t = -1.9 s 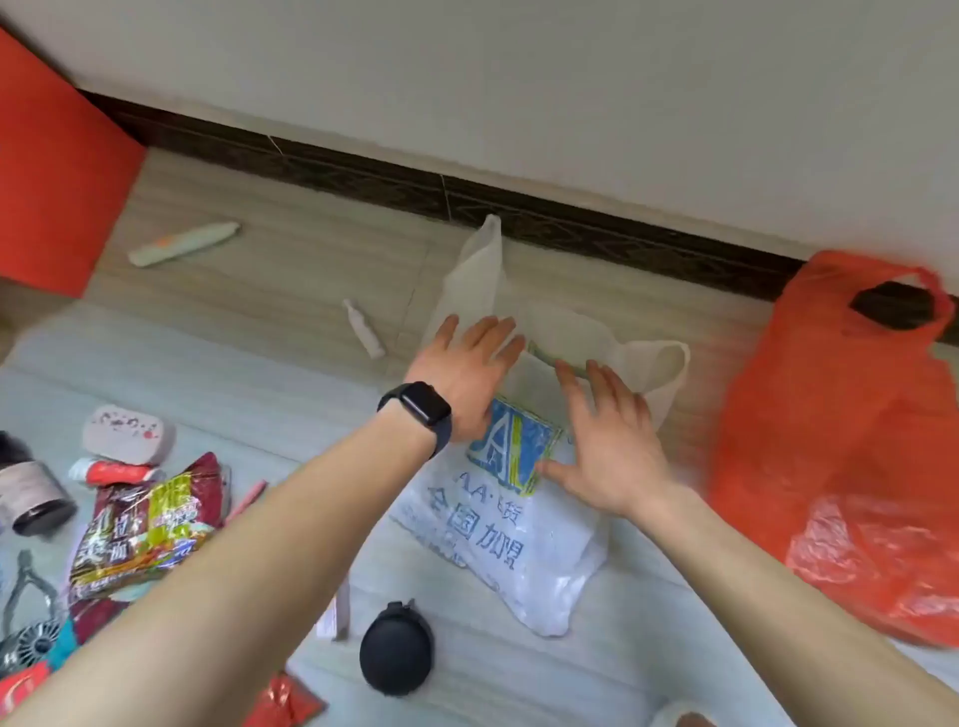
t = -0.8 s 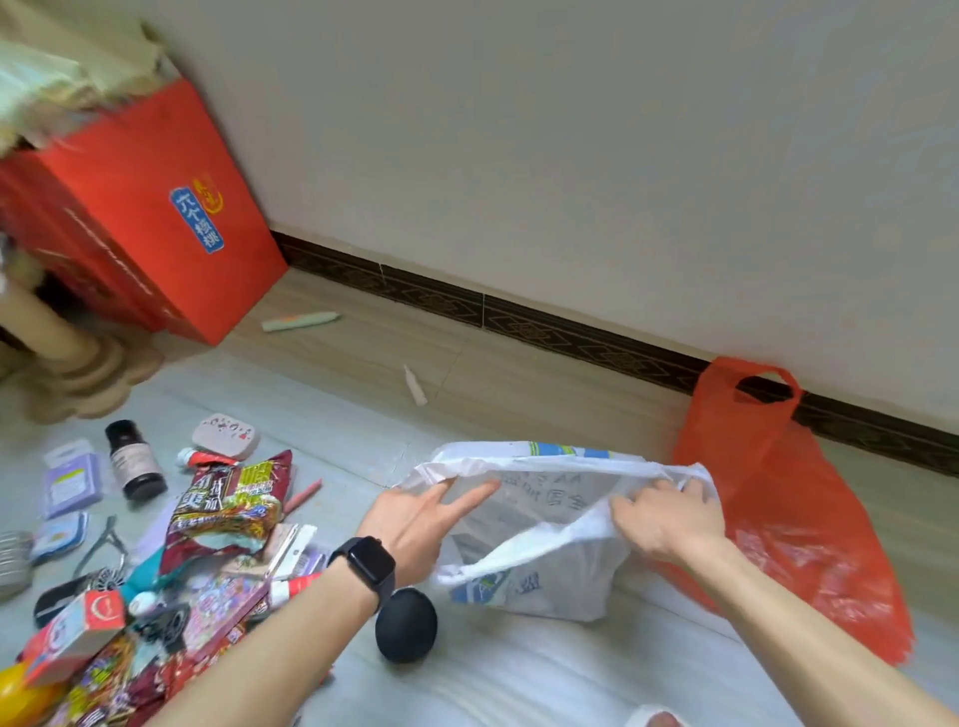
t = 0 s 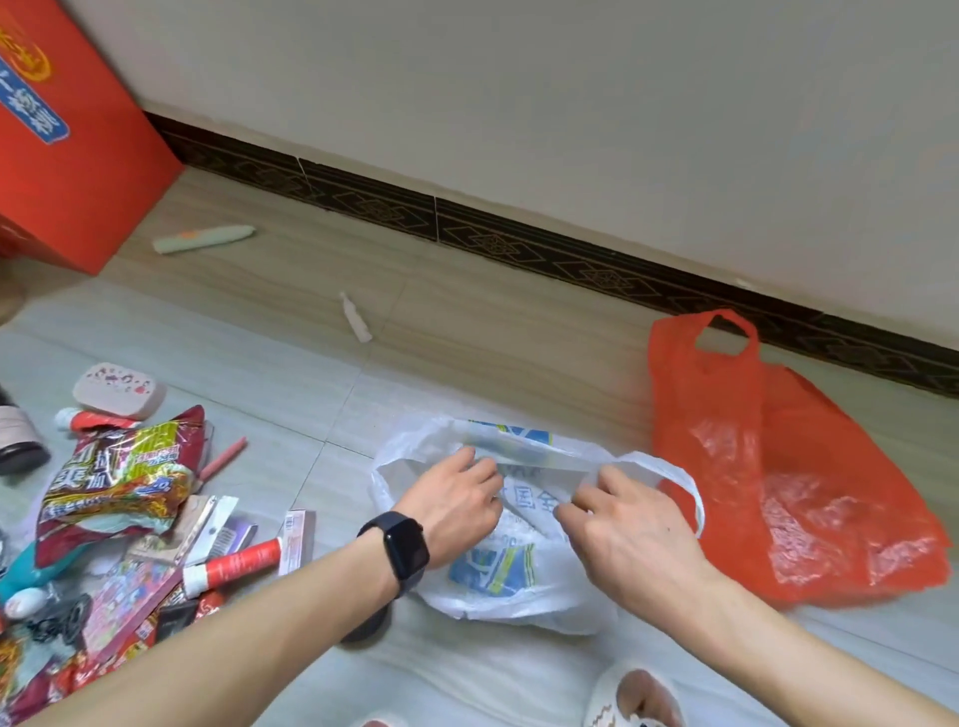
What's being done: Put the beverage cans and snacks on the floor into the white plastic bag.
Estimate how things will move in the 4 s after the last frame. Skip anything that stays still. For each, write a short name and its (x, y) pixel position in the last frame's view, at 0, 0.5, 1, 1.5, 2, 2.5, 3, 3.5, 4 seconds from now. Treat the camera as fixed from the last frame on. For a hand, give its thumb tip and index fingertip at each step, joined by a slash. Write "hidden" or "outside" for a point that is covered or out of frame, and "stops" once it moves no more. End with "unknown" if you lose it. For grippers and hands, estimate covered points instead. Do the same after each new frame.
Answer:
white plastic bag: (517, 525) (507, 491) (515, 467) stops
purple beverage can: hidden hidden outside outside outside outside outside (69, 707) (498, 452)
purple beverage can: hidden hidden outside outside outside outside outside (348, 659) (555, 457)
left hand: (466, 515)/(462, 518) (396, 472)/(436, 394) (416, 500)/(423, 431) outside outside outside outside outside/(31, 659) (506, 477)/(479, 427)
right hand: (601, 544)/(593, 540) (557, 532)/(555, 425) (499, 506)/(453, 442) outside outside outside outside outside/(343, 629) (532, 487)/(556, 428)

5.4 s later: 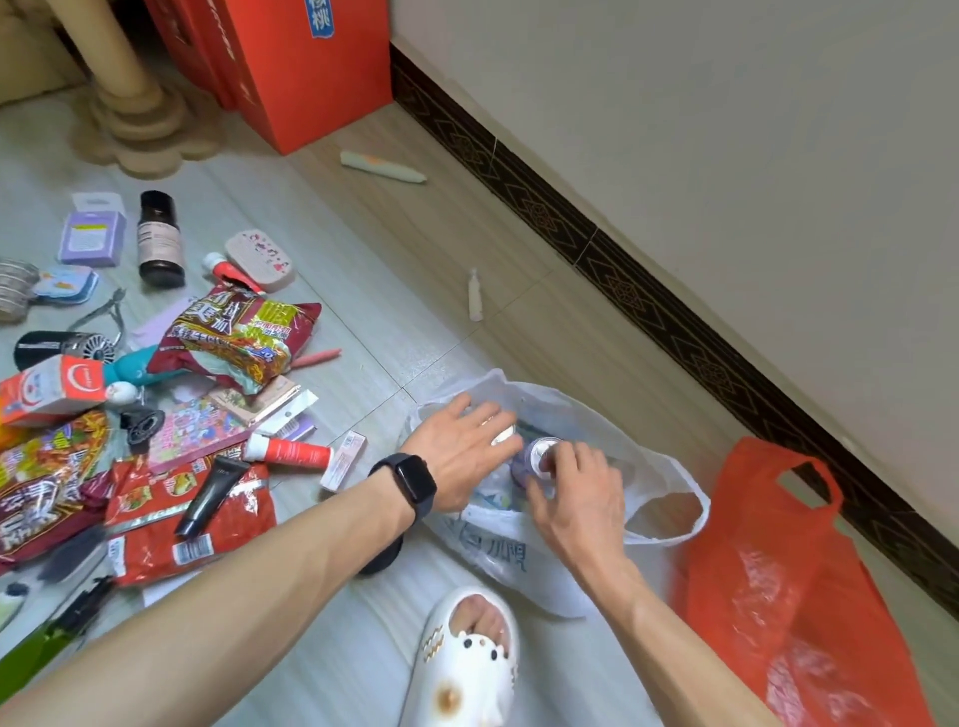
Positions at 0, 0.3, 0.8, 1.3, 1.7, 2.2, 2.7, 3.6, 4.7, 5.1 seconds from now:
white plastic bag: (547, 487) (534, 509) (541, 508) (528, 491) stops
purple beverage can: outside outside outside outside outside outside outside (52, 552) (509, 508) (508, 511)
purple beverage can: outside outside outside outside outside outside outside outside (482, 486) (463, 493)
left hand: (466, 464)/(502, 442) (459, 524)/(458, 510) (454, 490)/(520, 425) (333, 470)/(412, 389) outside outside outside outside (462, 485)/(476, 442) (355, 481)/(391, 450)
right hand: (528, 479)/(547, 470) (567, 557)/(573, 559) (596, 584)/(616, 473) (441, 514)/(440, 423) outside outside outside outside/(80, 480) (507, 541)/(525, 481) (480, 531)/(470, 474)

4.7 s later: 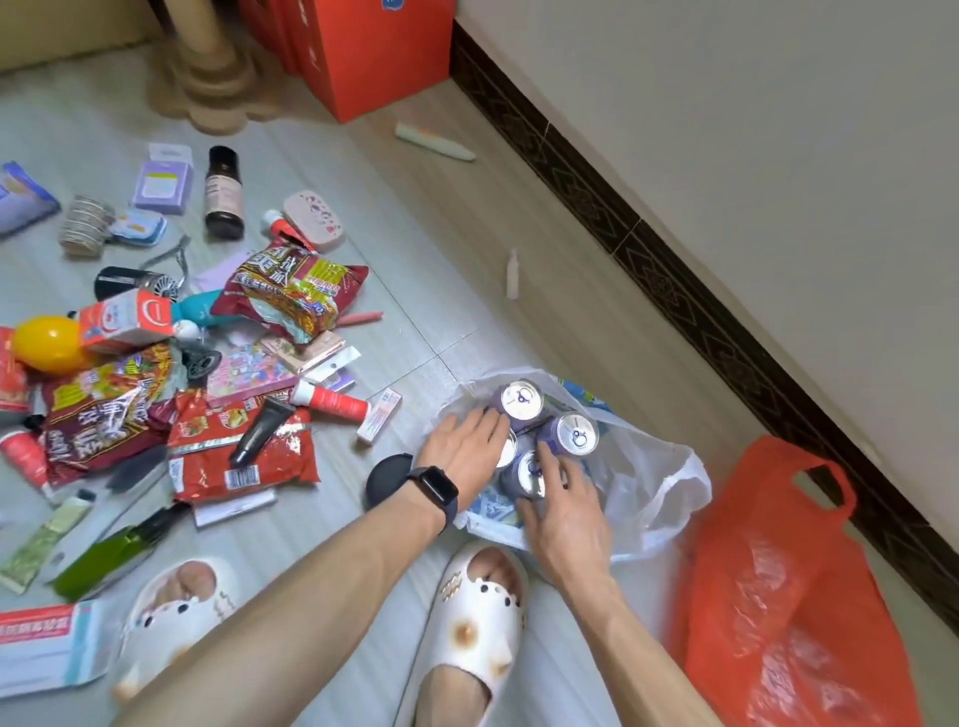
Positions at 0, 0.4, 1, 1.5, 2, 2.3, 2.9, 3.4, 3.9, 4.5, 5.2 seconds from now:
red can with white lid: outside outside outside outside outside outside outside (121, 359) (511, 424) (622, 458) (590, 487)
red can with white lid: (9, 375) (9, 375) (9, 375) (9, 375) (40, 455) (28, 461) (21, 481) (380, 362) (609, 465) (642, 480) (642, 468)
left hand: (485, 445)/(502, 407) (395, 423)/(429, 400) outside (13, 363)/outside outside outside outside (133, 413)/(124, 272) (496, 457)/(522, 386) (633, 497)/(625, 422) (554, 515)/(589, 447)
right hand: (523, 501)/(544, 449) (505, 482)/(499, 430) (108, 427)/(86, 374) (121, 456)/(113, 403) outside/(37, 399) outside/(18, 377) outside (316, 400)/(381, 301) (593, 487)/(635, 451) (614, 494)/(654, 458) (621, 488)/(664, 448)

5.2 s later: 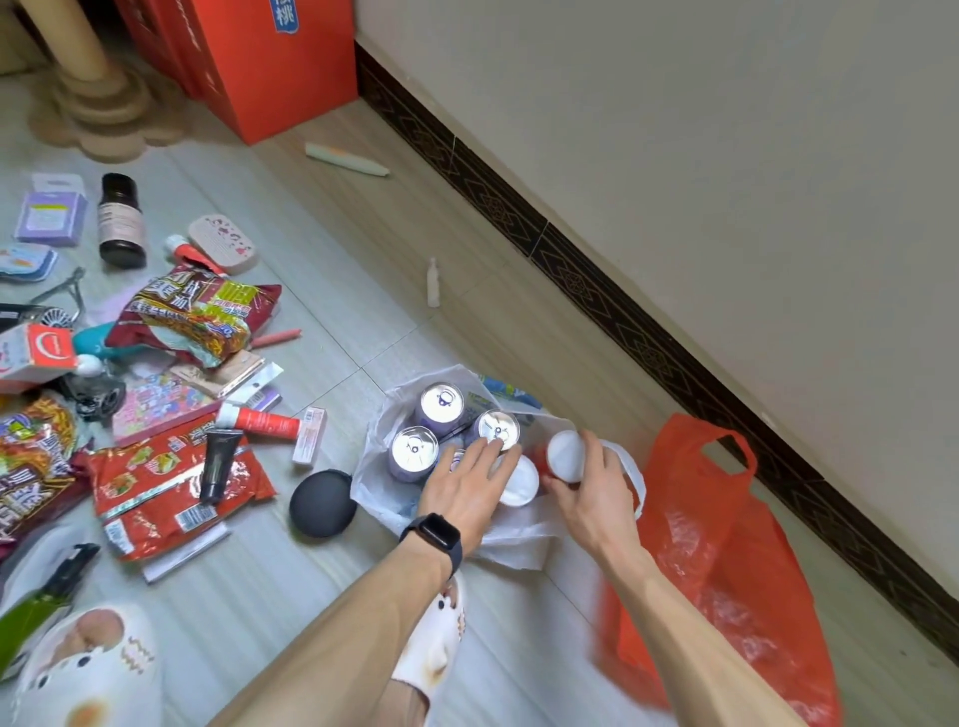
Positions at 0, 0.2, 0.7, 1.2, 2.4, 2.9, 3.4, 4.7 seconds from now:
white plastic bag: (479, 472) (479, 472) (517, 491) (494, 496) (500, 456) stops
red can with white lid: (565, 457) (542, 442) (545, 475) stops
maroon snack bag: (33, 468) (33, 468) (33, 468) (33, 468) (33, 468) (17, 464) (27, 471) (387, 370)
red snack bag: (175, 484) (175, 484) (175, 484) (175, 484) (175, 484) (138, 478) (134, 435) (484, 465)
left hand: (483, 513)/(510, 442) (479, 563)/(495, 458) (388, 474)/(399, 423) (392, 449)/(462, 400) outside (32, 529)/outside (37, 530)/(5, 426) (361, 409)/(397, 308)
right hand: (544, 478)/(582, 435) (534, 468)/(567, 415) (582, 562)/(608, 467) (574, 540)/(579, 512) (199, 536)/(173, 450) (122, 561)/(98, 458) (169, 402)/(139, 356) (522, 449)/(530, 432)

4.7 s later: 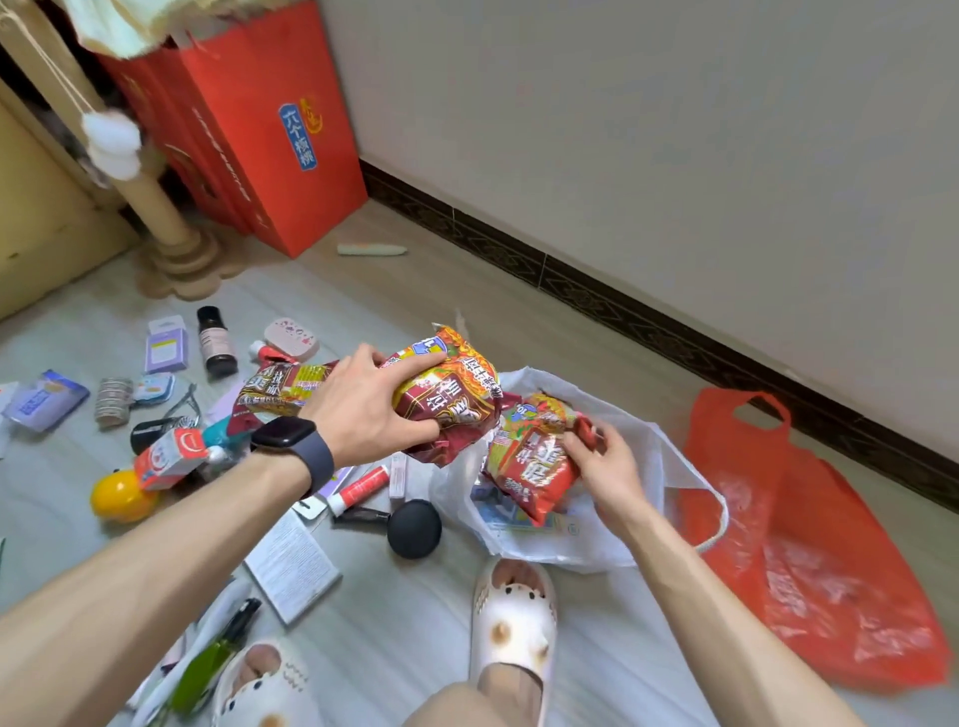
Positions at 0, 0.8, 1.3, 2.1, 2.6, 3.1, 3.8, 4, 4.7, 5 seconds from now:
white plastic bag: (577, 487) (541, 480) (531, 489) (540, 477) (555, 470) (562, 496) (567, 499) (548, 505) stops
maroon snack bag: (447, 393) (598, 477) (491, 495) hidden hidden hidden hidden hidden hidden hidden
left hand: (436, 423)/(444, 346) (478, 511)/(442, 458) (425, 483)/(442, 451) (455, 322)/(468, 347) (502, 325)/(463, 337) (501, 441)/(499, 406) (454, 478)/(497, 437) (492, 468)/(519, 444) (94, 568)/(105, 491) (169, 567)/(152, 498)
right hand: (566, 439)/(570, 424) (611, 483)/(625, 450) (501, 541)/(494, 465) (719, 375)/(729, 351) (751, 396)/(749, 377) (683, 499)/(711, 469) (665, 540)/(648, 455) (592, 510)/(588, 438) (274, 486)/(247, 432) (305, 470)/(288, 418)

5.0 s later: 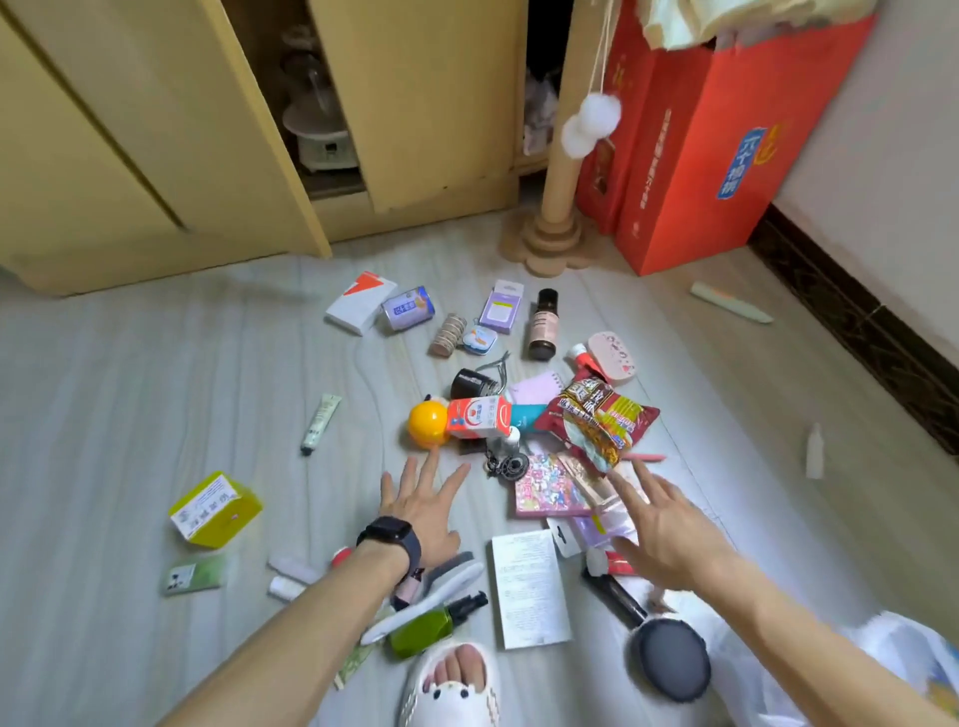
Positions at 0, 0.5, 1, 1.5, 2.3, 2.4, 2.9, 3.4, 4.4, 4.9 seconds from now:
white plastic bag: (854, 675) (854, 675) (854, 675) (854, 675) (854, 675) (854, 675) outside outside outside outside
maroon snack bag: (596, 420) (585, 416) (658, 485) outside outside outside stops
round orange fruit: (430, 423) (430, 442) (460, 521) (907, 638) outside outside outside outside outside outside
left hand: (450, 532)/(463, 459) (439, 458)/(434, 421) (479, 549)/(469, 494) (923, 713)/(941, 585) outside outside outside outside (930, 663)/(948, 650) outside
right hand: (608, 531)/(611, 463) (580, 447)/(567, 395) (703, 497)/(681, 474) outside outside outside outside outside outside outside

